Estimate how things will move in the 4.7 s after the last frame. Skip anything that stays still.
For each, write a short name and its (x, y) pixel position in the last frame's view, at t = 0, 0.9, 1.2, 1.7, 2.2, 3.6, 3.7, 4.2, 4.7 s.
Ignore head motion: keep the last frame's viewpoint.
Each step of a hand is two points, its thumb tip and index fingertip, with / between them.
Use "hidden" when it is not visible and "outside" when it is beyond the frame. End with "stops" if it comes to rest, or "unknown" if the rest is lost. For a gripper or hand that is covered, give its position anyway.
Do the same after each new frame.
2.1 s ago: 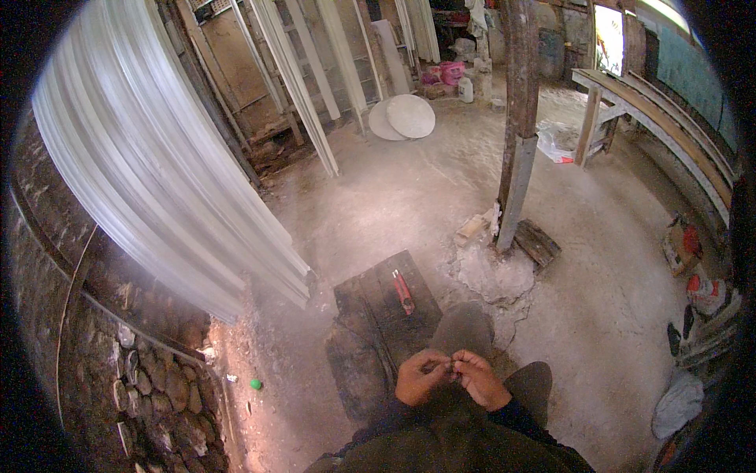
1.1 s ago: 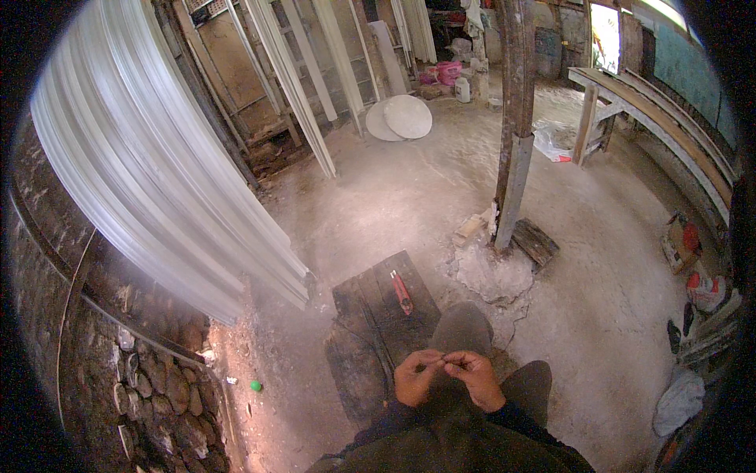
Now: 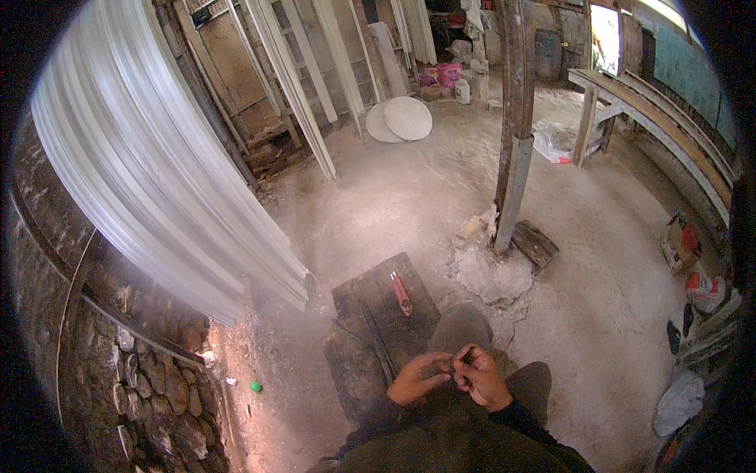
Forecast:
thin black rubber strip: (452, 364) (442, 359) (447, 367) (458, 357) (427, 370) (426, 374) (434, 374) (466, 369) (452, 361)
left hand: (447, 381)/(446, 353) (423, 358)/(422, 358) (431, 368)/(429, 366) (436, 369)/(432, 369) (417, 355)/(415, 353) (420, 358)/(416, 357) (423, 360)/(420, 357) (453, 388)/(458, 385) (425, 364)/(422, 360)
right hand: (458, 363)/(463, 359) (468, 368)/(462, 363) (462, 367)/(465, 357) (481, 351)/(478, 345) (447, 400)/(438, 393) (448, 407)/(438, 399) (451, 404)/(445, 396) (475, 359)/(482, 357) (471, 362)/(472, 357)

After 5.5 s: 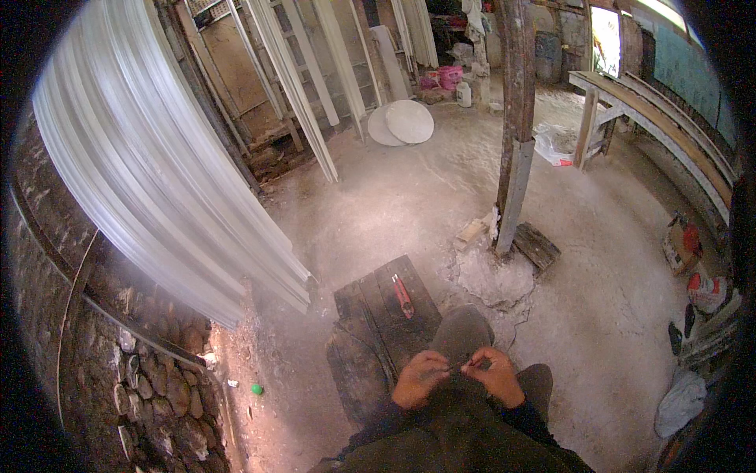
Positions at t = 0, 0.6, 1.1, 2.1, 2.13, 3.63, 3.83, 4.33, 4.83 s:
thin black rubber strip: (458, 368) (492, 348) (464, 373) hidden hidden hidden hidden hidden hidden
wide black rubber strip: (380, 342) (380, 342) (380, 342) (380, 342) (380, 342) (382, 345) (380, 351) (396, 350) (436, 358)
left hand: (445, 374)/(447, 370) (483, 404)/(465, 400) (427, 364)/(428, 360) (410, 349)/(409, 346) (410, 351)/(409, 348) (383, 355)/(370, 345) (379, 355)/(370, 350) (393, 350)/(390, 346) (436, 362)/(434, 356)
right hand: (465, 368)/(473, 366) (483, 346)/(482, 345) (478, 385)/(476, 382) (439, 377)/(441, 382) (441, 377)/(443, 381) (451, 374)/(449, 370) (449, 376)/(448, 371) (438, 372)/(435, 366) (446, 366)/(447, 364)

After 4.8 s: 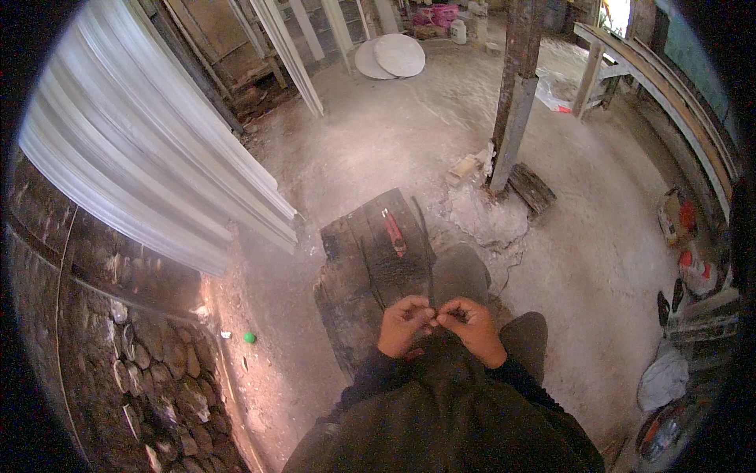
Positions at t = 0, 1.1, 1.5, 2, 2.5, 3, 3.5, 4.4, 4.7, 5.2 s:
wide black rubber strip: (431, 310) (441, 311) (446, 314) (444, 314) (447, 313) (447, 312) (451, 308) stops
left hand: (430, 311)/(428, 304) (442, 314)/(435, 317) (442, 314)/(436, 317) (441, 316)/(435, 316) (442, 317)/(438, 316) (442, 314)/(433, 317) (456, 314)/(446, 314) (451, 320)/(442, 312) (443, 313)/(438, 308) (449, 313)/(441, 308)
right hand: (440, 316)/(441, 314) (450, 315)/(455, 314) (450, 314)/(454, 313) (448, 322)/(451, 317) (453, 319)/(453, 319) (455, 313)/(457, 313) (457, 312)/(460, 310) (457, 309)/(460, 309) (459, 306)/(463, 305) (452, 316)/(461, 312)

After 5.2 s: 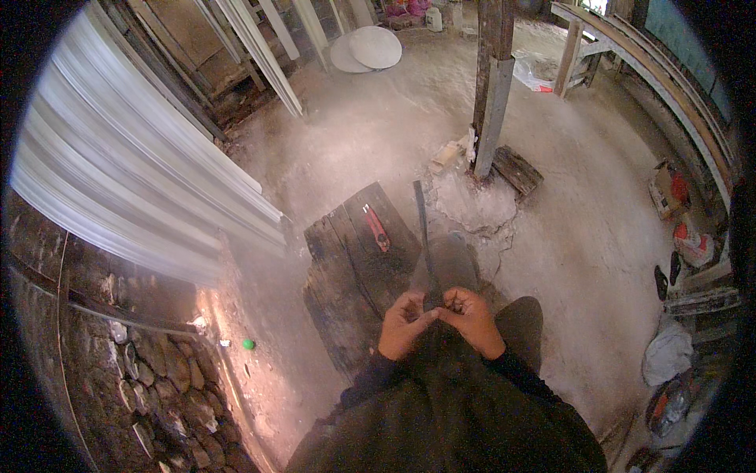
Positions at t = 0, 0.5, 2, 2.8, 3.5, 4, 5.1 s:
wide black rubber strip: (433, 305) (430, 307) (428, 314) (429, 309) (423, 310) (419, 317) (426, 310)
left hand: (431, 309)/(424, 304) (429, 310)/(419, 312) (428, 322)/(416, 322) (420, 301)/(417, 304) (419, 306)/(410, 308) (415, 311)/(419, 302) (432, 315)/(420, 319)

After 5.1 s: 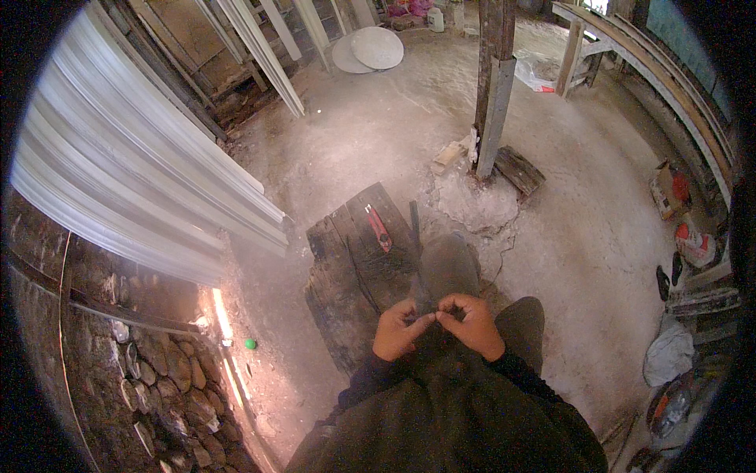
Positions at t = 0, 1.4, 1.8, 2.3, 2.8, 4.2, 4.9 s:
thin black rubber strip: hidden hidden hidden hidden hidden (444, 311) (462, 272)
wide black rubber strip: (426, 309) (299, 308) (306, 300) (355, 297) (425, 309) (419, 321) (328, 306)
left hand: (432, 314)/(420, 318) (286, 311)/(282, 300) (308, 302)/(310, 291) (361, 303)/(362, 298) (425, 318)/(418, 307) (419, 333)/(415, 330) (320, 310)/(323, 300)
right hand: (439, 313)/(442, 309) (441, 294)/(440, 289) (442, 293)/(438, 288) (444, 298)/(441, 293) (432, 315)/(434, 308) (453, 303)/(455, 301) (528, 260)/(528, 266)

